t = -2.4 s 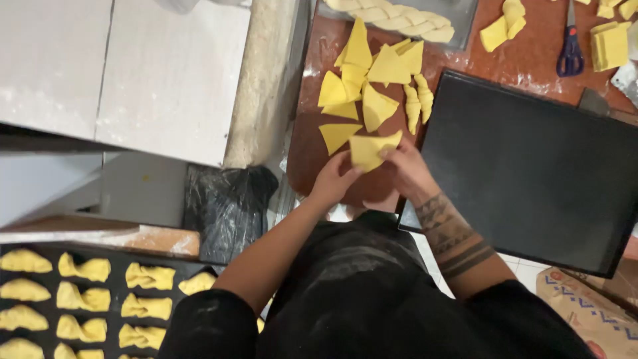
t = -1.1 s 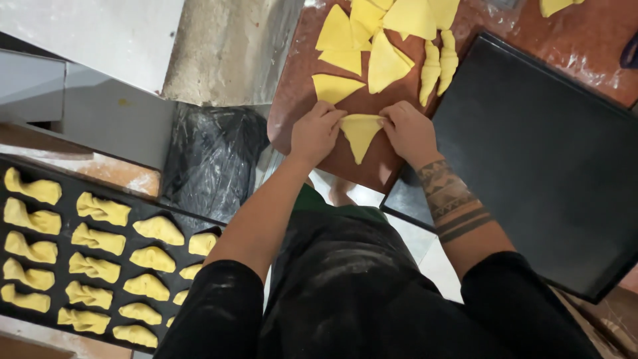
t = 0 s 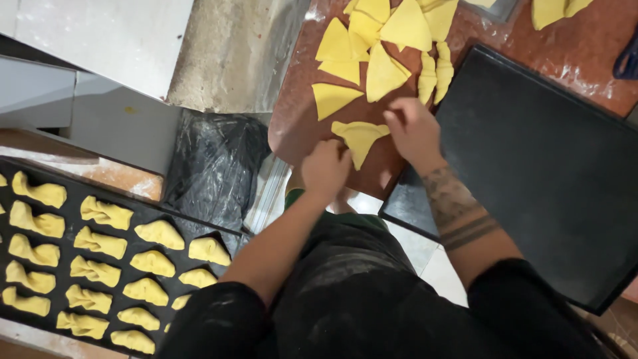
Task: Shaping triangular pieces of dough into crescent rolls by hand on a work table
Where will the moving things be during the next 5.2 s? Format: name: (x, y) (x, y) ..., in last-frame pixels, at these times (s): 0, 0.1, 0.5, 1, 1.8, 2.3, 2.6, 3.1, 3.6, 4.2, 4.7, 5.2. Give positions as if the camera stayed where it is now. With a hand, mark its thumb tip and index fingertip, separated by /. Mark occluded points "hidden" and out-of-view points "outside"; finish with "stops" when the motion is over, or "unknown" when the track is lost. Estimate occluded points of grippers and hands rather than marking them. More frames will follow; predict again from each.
yellow dough piece: (360, 138) (354, 136) (360, 145) (372, 153) (368, 139) (367, 141) (361, 153) (355, 173) (370, 135) (354, 163) (348, 170) (358, 153)
left hand: (350, 152)/(339, 150) (363, 156)/(346, 152) (376, 159)/(362, 149) (366, 170)/(361, 180) (347, 186)/(350, 188) (347, 185)/(348, 192) (345, 192)/(348, 198) (346, 198)/(350, 208) (348, 187)/(349, 195) (341, 189)/(346, 204) (337, 196)/(342, 202) (337, 195)/(339, 194)
right hand: (386, 113)/(393, 103) (358, 122)/(364, 115) (361, 138)/(364, 134) (364, 119)/(376, 128) (363, 105)/(382, 103) (362, 107)/(380, 105) (362, 88)/(395, 57) (354, 120)/(382, 84) (380, 120)/(387, 110) (347, 103)/(380, 73) (351, 113)/(381, 80) (366, 147)/(368, 130)

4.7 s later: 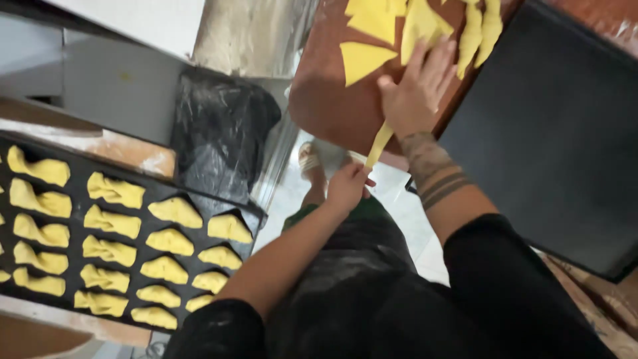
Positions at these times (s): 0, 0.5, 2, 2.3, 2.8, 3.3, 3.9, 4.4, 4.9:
yellow dough piece: (381, 142) (389, 122) (387, 106) (390, 103) (388, 107) (369, 114) (392, 96) (374, 103) (371, 139)
left hand: (367, 169)/(371, 175) (367, 168)/(367, 167) (377, 140)/(380, 145) (374, 143)/(378, 150) (376, 138)/(380, 146) (366, 149)/(373, 151) (382, 126)/(387, 132) (367, 138)/(374, 138) (335, 173)/(333, 162)
right hand: (385, 77)/(425, 37) (396, 116)/(399, 96) (393, 96)/(400, 87) (400, 109)/(405, 89) (397, 48)/(434, 16) (370, 113)/(392, 78) (403, 94)/(420, 69) (360, 89)/(405, 56) (331, 154)/(364, 122)

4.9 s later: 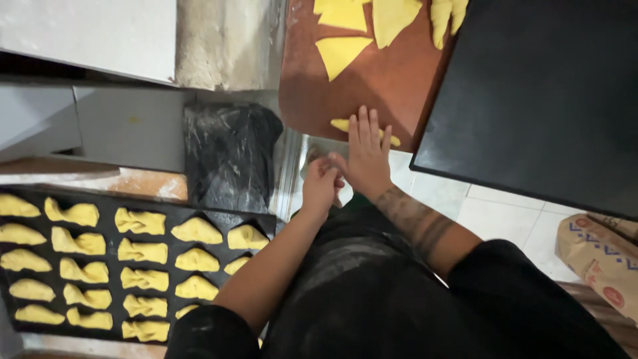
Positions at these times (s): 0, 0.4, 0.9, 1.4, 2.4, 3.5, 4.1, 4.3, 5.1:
yellow dough piece: (365, 132) (355, 134) (372, 136) outside outside stops
yellow dough piece: hidden hidden outside outside outside (387, 121) (365, 124) (366, 127) (379, 104)
left hand: (335, 171)/(332, 161) (346, 141)/(354, 122) (375, 138)/(368, 123) (350, 142)/(339, 136) (342, 162)/(334, 155) (401, 124)/(389, 125) (353, 155)/(351, 164) (350, 161)/(353, 161) (370, 150)/(372, 159)
right hand: (327, 153)/(352, 117) (362, 158)/(360, 124) (378, 151)/(379, 131) outside outside (388, 102)/(386, 100) (367, 81)/(373, 77) (371, 80)/(378, 77) (375, 70)/(385, 69)

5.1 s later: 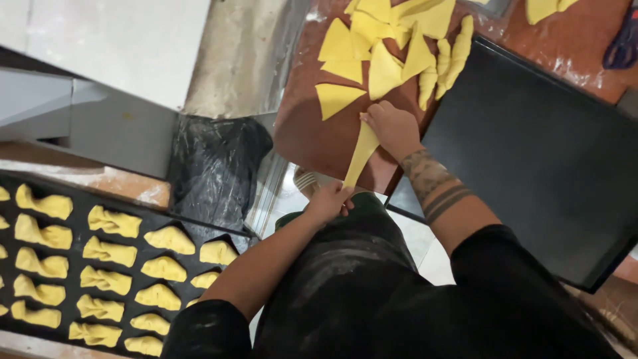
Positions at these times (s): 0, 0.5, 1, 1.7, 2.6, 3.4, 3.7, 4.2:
yellow dough piece: (364, 148) (370, 145) (377, 140) (377, 139) (373, 138) (359, 174) (366, 158) (376, 135)
left hand: (350, 187)/(350, 196) (365, 126)/(370, 109) (366, 121)/(366, 119) (362, 135)/(366, 120) (373, 169)/(363, 165) (352, 194)/(357, 200) (355, 195)/(358, 196) (361, 174)/(365, 188)
right hand: (365, 117)/(374, 118) (386, 132)/(392, 123) (399, 124)/(404, 124) (391, 153)/(401, 126) (362, 87)/(376, 50) (339, 128)/(367, 95) (365, 152)/(369, 131) (392, 92)/(419, 63)

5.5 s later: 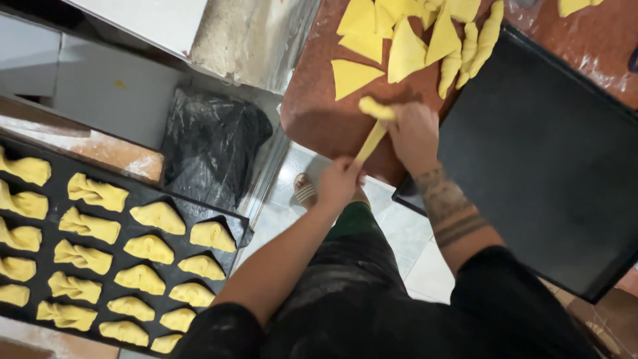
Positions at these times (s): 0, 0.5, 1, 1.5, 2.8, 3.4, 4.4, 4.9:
yellow dough piece: (377, 122) (371, 129) (357, 150) (375, 110) (356, 141) (363, 109) (351, 142) (416, 103)
left hand: (359, 160)/(361, 171) (355, 155)/(360, 165) (351, 168)/(356, 179) (365, 148)/(366, 155) (357, 163)/(359, 166) (362, 140)/(370, 144) (318, 171)/(321, 168) (307, 188)/(305, 183)
right hand: (385, 122)/(397, 111) (373, 74)/(404, 43) (359, 135)/(377, 98) (374, 119)/(391, 95) (366, 150)/(370, 130) (370, 70)/(395, 42) (350, 160)/(358, 129) (410, 118)/(424, 109)

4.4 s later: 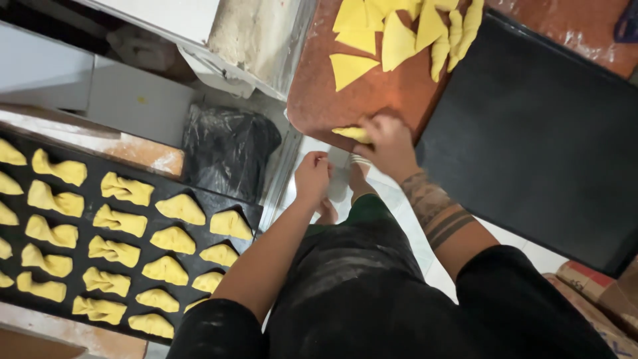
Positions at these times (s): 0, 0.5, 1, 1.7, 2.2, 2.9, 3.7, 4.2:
yellow dough piece: (354, 134) (412, 90) (439, 56) stops
yellow dough triangle: (397, 43) (397, 43) (397, 43) (389, 51) (394, 73) (408, 100) (398, 115) (377, 133)
yellow dough triangle: hidden hidden hidden hidden (388, 71) (383, 84) (360, 42) (360, 42)
left hand: (325, 160)/(328, 158) (315, 179)/(313, 175) (326, 176)/(320, 173) (332, 142)/(326, 140) (395, 70)/(387, 65) (377, 76)/(379, 78) (402, 118)/(396, 106) (374, 144)/(364, 125)
right hand: (354, 148)/(359, 118) (406, 102)/(418, 93) (443, 75)/(450, 67) (388, 49)/(394, 31) (405, 71)/(419, 67) (425, 106)/(418, 95) (402, 117)/(400, 109) (379, 140)/(380, 112)

